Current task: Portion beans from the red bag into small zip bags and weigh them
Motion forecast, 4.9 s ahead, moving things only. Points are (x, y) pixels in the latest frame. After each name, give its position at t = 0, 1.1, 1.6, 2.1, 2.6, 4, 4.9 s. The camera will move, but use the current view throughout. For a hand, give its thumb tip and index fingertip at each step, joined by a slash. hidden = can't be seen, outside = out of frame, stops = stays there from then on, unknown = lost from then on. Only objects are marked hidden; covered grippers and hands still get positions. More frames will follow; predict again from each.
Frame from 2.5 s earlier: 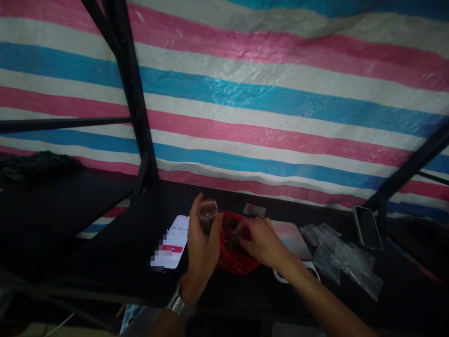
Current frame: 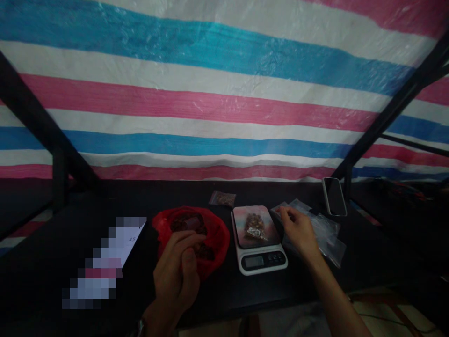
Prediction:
small clear zip bag of beans: (255, 226) (241, 227) (213, 245) (218, 246) (214, 246) (255, 223) (255, 224)
left hand: (187, 246)/(203, 239) (212, 243)/(214, 227) (204, 239)/(214, 242) (207, 243)/(212, 238) (205, 241)/(205, 235) (182, 237)/(183, 224) (167, 245)/(173, 236)
right hand: (278, 205)/(273, 212) (240, 202)/(241, 205) (198, 222)/(196, 219) (201, 226)/(199, 222) (203, 223)/(207, 218) (276, 203)/(270, 205) (260, 205)/(257, 209)

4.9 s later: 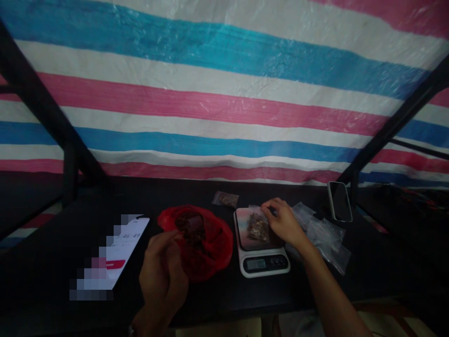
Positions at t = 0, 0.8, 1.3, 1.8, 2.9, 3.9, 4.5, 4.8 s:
small clear zip bag of beans: (257, 226) (206, 240) (208, 241) (207, 238) (210, 239) (239, 199) (234, 202) (234, 202)
left hand: (171, 243)/(176, 234) (197, 231)/(204, 239) (204, 228)/(211, 232) (202, 225)/(210, 225) (208, 230)/(210, 230) (175, 240)/(185, 226) (173, 245)/(186, 240) (179, 244)/(192, 240)
right hand: (263, 207)/(260, 210) (216, 226)/(223, 217) (212, 225)/(222, 216) (210, 226)/(224, 211) (211, 227)/(224, 212) (237, 184)/(239, 181) unknown

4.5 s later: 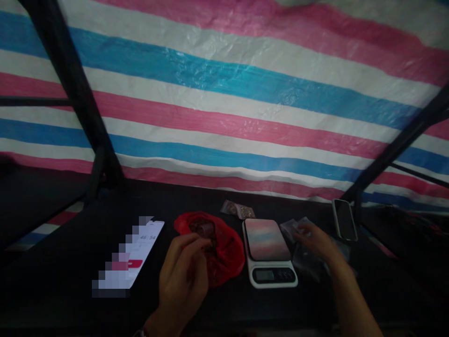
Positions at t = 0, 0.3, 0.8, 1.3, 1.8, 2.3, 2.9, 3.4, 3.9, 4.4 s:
small clear zip bag: (290, 230) (294, 231) (296, 224) (244, 249) (210, 257) (176, 243) (189, 249) (178, 271) (155, 278) (159, 273)
small clear plastic scoop cup: (206, 228) (206, 228) (206, 228) hidden hidden hidden hidden (215, 239) (214, 247) (212, 247)
left hand: (196, 247)/(209, 242) (202, 246)/(215, 243) (244, 251)/(238, 226) (240, 253)/(236, 229) (229, 256)/(231, 238) (200, 235)/(194, 226) (201, 244)/(203, 236) (197, 261)/(195, 253) (177, 259)/(170, 256) (180, 251)/(173, 251)

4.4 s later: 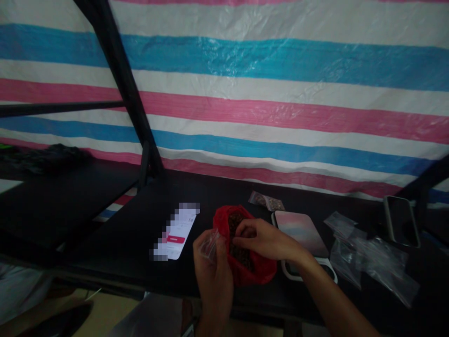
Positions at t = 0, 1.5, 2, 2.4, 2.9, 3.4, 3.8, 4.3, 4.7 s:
small clear zip bag: (210, 247) (239, 225) (235, 223) (223, 244) (243, 271) (241, 266) (232, 255) (229, 245) (227, 238)
small clear plastic scoop cup: (243, 233) (250, 215) (248, 205) (252, 245) (253, 224) (254, 236) (257, 228) (249, 234) (251, 219)
left hand: (220, 233)/(211, 232) (245, 227)/(239, 212) (244, 222)/(234, 210) (233, 240)/(223, 226) (248, 270)/(243, 255) (247, 261)/(241, 250) (241, 250)/(232, 243) unknown
right hand: (232, 241)/(235, 241) (246, 220)/(248, 215) (248, 210)/(249, 199) (254, 254)/(245, 250) (249, 229)/(246, 223) (246, 240)/(246, 240) (247, 228)/(248, 229) (240, 234)/(240, 237) (252, 212)/(250, 216)

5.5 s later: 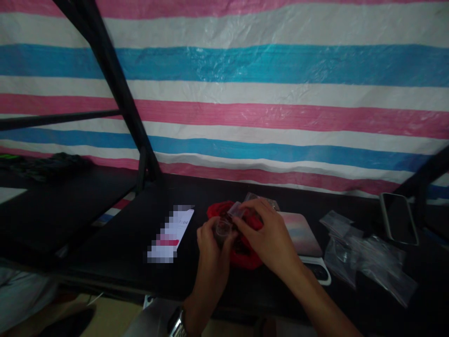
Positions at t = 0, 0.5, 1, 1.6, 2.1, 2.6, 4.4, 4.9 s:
small clear zip bag: (222, 232) (206, 235) (213, 231) (215, 230) (218, 234) (231, 239) (290, 231) (289, 230)
small clear plastic scoop cup: (236, 211) (236, 227) (236, 217) (230, 208) hidden hidden (237, 224) (237, 224)
left hand: (228, 231)/(218, 220) (215, 226)/(209, 226) (222, 226)/(212, 219) (223, 226)/(214, 217) (215, 242)/(214, 216) (208, 241)/(220, 215) unknown
right hand: (236, 219)/(235, 212) (232, 225)/(234, 225) (237, 211)/(239, 215) (230, 211)/(232, 209) (225, 225)/(214, 220) (228, 225)/(228, 227) (270, 189)/(265, 203) (298, 209)/(294, 213)

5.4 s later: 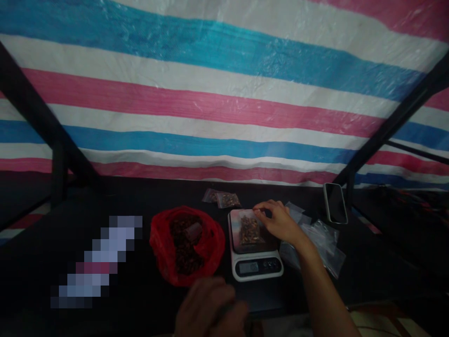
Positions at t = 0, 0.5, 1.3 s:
small clear zip bag: (250, 228) (245, 225) (203, 254)
left hand: (242, 310)/(251, 297) (163, 264)/(179, 257) (196, 253)/(207, 244)
right hand: (256, 211)/(252, 212) (249, 209)/(250, 210) (189, 235)/(187, 227)

